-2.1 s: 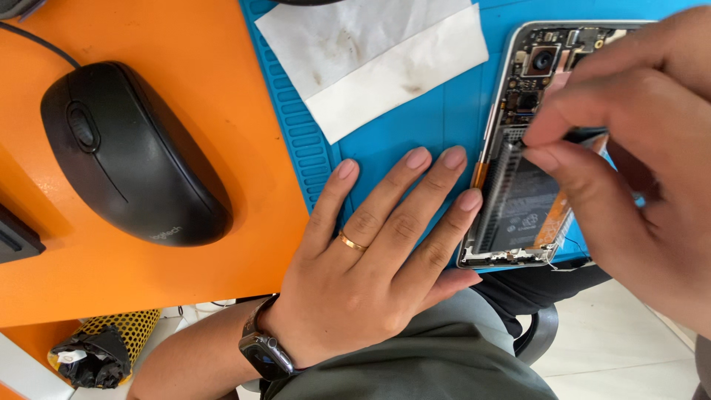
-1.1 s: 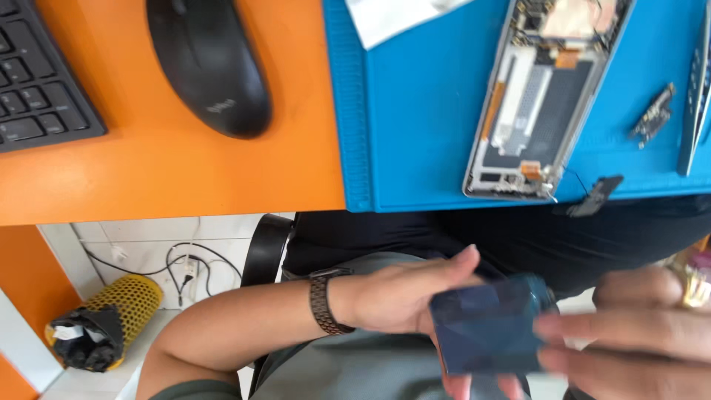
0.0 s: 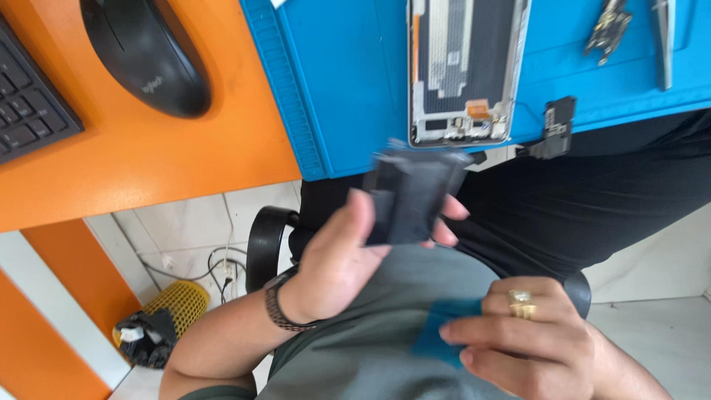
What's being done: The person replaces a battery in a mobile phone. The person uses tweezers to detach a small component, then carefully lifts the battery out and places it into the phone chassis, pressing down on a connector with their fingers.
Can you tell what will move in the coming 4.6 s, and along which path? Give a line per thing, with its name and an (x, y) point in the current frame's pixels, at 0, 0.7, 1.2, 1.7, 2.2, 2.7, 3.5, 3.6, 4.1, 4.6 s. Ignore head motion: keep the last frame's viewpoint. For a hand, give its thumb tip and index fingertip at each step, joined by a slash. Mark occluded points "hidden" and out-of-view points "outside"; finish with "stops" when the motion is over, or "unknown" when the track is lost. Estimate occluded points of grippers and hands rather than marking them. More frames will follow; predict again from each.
black phone battery with orange tab: (409, 198) (373, 216) (419, 140) (456, 77) (479, 70) (483, 67) (498, 103) (472, 96) (471, 71) (456, 54)
left hand: (359, 195)/(449, 206) (422, 262)/(347, 201) (443, 194)/(428, 54) (405, 146)/(403, 75) (413, 154)/(398, 73) (417, 161)/(395, 69) (417, 160)/(396, 68) (416, 159)/(397, 69) (416, 154)/(397, 70) (421, 158)/(397, 69)

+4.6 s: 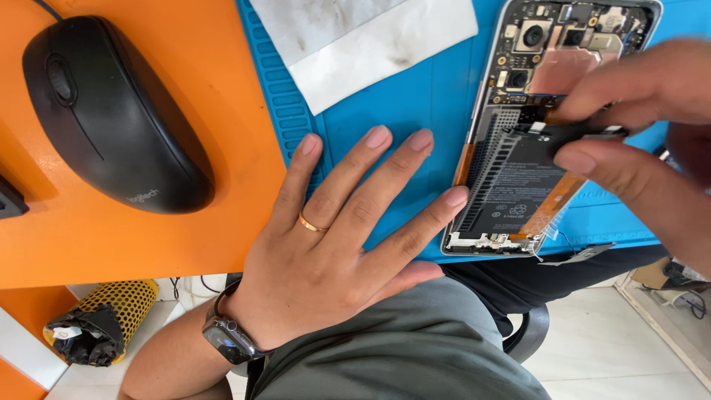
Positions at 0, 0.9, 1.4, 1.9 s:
black phone battery with orange tab: (528, 183) (514, 177) (520, 173) (531, 173)
left hand: (458, 258)/(463, 194) (458, 267)/(462, 192) (462, 270)/(468, 192) (484, 302)/(483, 198)
right hand: (575, 147)/(569, 103) (554, 150)/(570, 109) (573, 149)/(608, 103) (682, 177)/(671, 142)

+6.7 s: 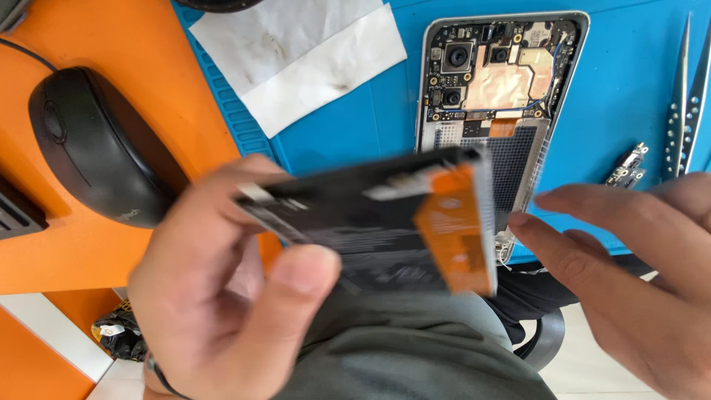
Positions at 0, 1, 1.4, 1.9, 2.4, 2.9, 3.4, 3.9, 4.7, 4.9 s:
black phone battery with orange tab: (383, 228) (477, 199) (480, 204) (483, 199) (484, 193) (484, 187) (495, 182) (479, 190) (477, 184) (478, 183)
left hand: (309, 250)/(305, 220) (441, 219)/(418, 219) (446, 213)/(422, 223) (450, 203)/(419, 203) (466, 218)/(411, 197) (413, 250)/(382, 195) (449, 210)/(378, 205) (434, 220)/(395, 201) (430, 213)/(411, 174) (442, 228)/(428, 178)
right hand: (552, 246)/(522, 206) (582, 250)/(521, 216) (581, 240)/(521, 215) (580, 243)/(517, 216) (579, 239)/(505, 211) (579, 269)/(525, 224) (577, 264)/(534, 211) (584, 250)/(513, 218) (604, 243)/(515, 212) (596, 244)/(513, 215)

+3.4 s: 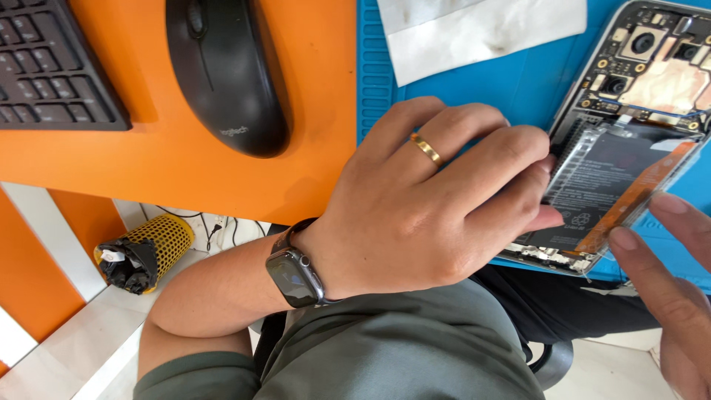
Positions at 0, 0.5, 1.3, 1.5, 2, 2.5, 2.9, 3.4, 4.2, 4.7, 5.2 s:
black phone battery with orange tab: (609, 189) (605, 191) (608, 183) (621, 180) (624, 185) (617, 183) (600, 189) (605, 185) (607, 188) (603, 188) (616, 184)
left hand: (584, 201)/(522, 176) (581, 205)/(535, 178) (579, 197)/(564, 153) (602, 213)/(586, 160) (576, 315)/(615, 179) (577, 258)/(608, 178) (571, 249)/(609, 176) (570, 256)/(577, 167) (577, 273)/(589, 134) (561, 280)/(573, 179) (579, 291)/(566, 185)
right hand: (649, 296)/(620, 232) (679, 281)/(612, 231) outside/(619, 225) outside/(623, 227) (678, 240)/(644, 178) (648, 236)/(629, 175) (644, 250)/(605, 199) (698, 262)/(626, 185) (643, 263)/(616, 186) (692, 248)/(673, 180) (707, 253)/(675, 161)

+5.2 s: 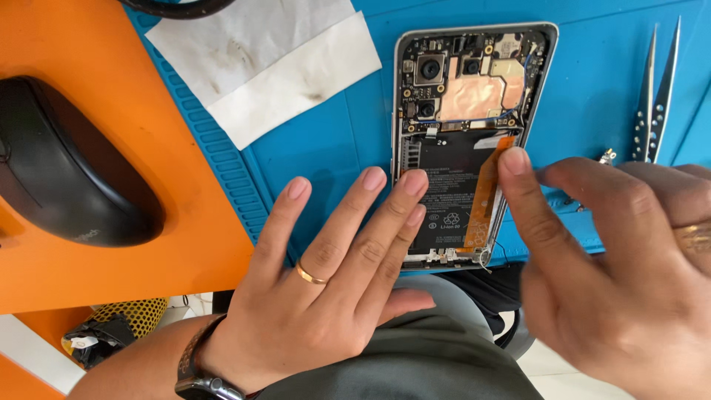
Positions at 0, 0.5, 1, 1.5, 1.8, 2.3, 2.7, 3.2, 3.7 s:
left hand: (447, 307)/(419, 200) (444, 316)/(421, 199) (436, 304)/(418, 195) (447, 357)/(429, 213) (448, 336)/(433, 195) (458, 256)/(439, 151) (460, 251)/(428, 152) (427, 230)/(419, 150) (414, 223)/(413, 137)
right hand: (555, 232)/(510, 152) (497, 287)/(486, 219) (485, 291)/(477, 240) (658, 284)/(613, 220) (572, 259)/(517, 220) (532, 243)/(508, 174) (505, 229)/(494, 164) (473, 186)/(479, 136) (466, 151)/(483, 142)

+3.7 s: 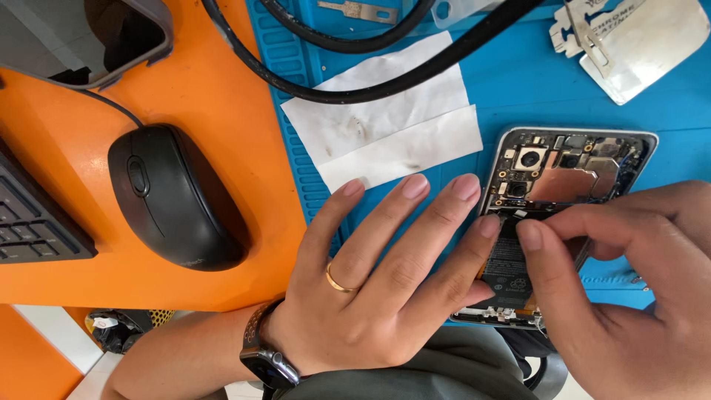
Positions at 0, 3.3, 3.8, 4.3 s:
left hand: (498, 303)/(496, 218) (471, 334)/(456, 232) (511, 327)/(519, 240) (505, 363)/(501, 249)
right hand: (534, 224)/(552, 219) (585, 225)/(602, 212) outside unknown

